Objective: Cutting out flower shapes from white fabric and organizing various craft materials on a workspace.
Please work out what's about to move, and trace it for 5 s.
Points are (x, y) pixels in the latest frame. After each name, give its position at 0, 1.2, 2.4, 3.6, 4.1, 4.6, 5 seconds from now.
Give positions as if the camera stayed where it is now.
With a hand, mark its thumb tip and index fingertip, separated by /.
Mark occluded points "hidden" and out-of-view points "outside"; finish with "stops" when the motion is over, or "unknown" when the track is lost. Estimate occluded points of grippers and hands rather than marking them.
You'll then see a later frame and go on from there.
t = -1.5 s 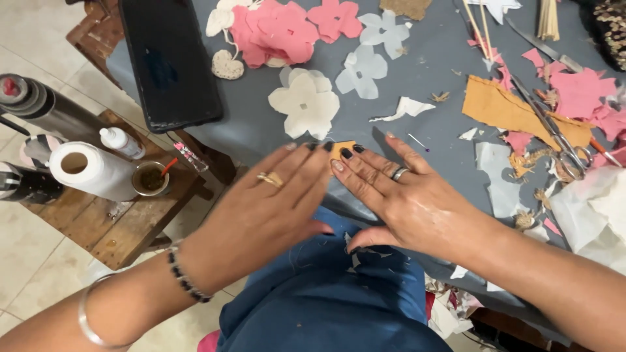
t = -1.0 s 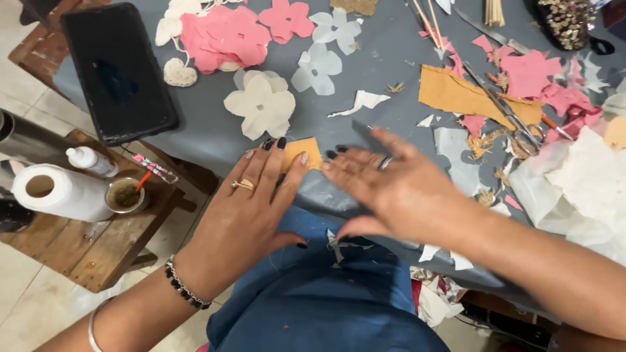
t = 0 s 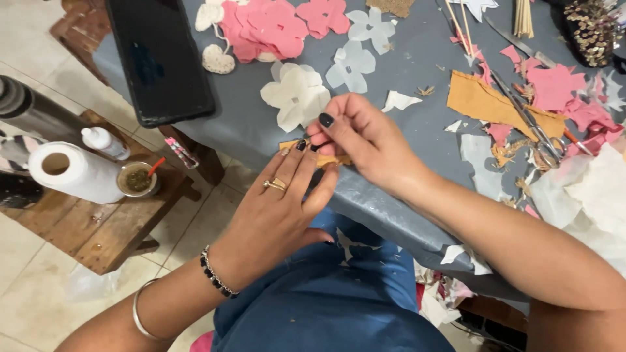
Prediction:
small folded orange fabric strip: (313, 154) (302, 150) (308, 151) (306, 149) (302, 149) (300, 146) (316, 143)
purple-headed sewing pin: (316, 120) (329, 163) hidden hidden hidden hidden hidden
left hand: (326, 240)/(329, 165) (302, 159)/(290, 159) (299, 160)/(306, 156) (290, 158)/(289, 128) (306, 182)/(324, 170) (315, 201)/(345, 164) (357, 186)/(372, 171)
right hand: (330, 119)/(325, 127) (342, 160)/(328, 151) (331, 156)/(325, 149) (327, 149)/(329, 132) (331, 145)/(328, 127) (428, 219)/(416, 188) (608, 218)/(607, 200)

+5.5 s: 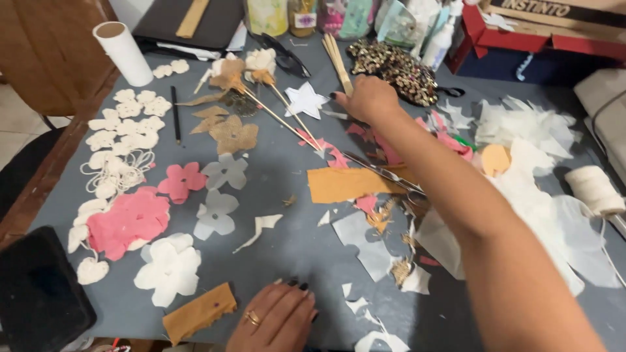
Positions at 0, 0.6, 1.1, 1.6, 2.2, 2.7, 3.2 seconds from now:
bundle of wooden skewers: (338, 66) (329, 204) outside outside outside outside outside
left hand: (315, 312)/(312, 300) outside/(294, 284) outside outside outside outside outside
right hand: (337, 94)/(364, 89) (375, 301)/(371, 299) outside outside outside outside outside

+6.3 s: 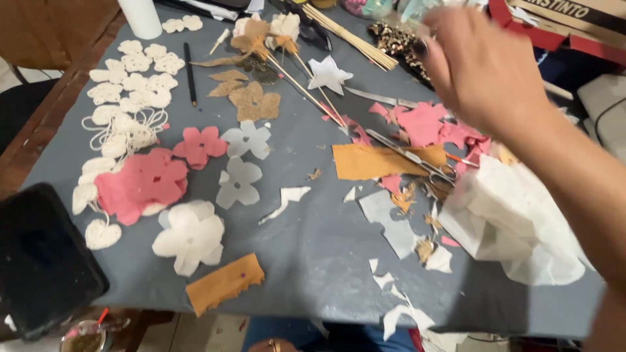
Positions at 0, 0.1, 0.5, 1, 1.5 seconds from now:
right hand: (425, 52)/(442, 41) (438, 211)/(425, 204) outside outside outside

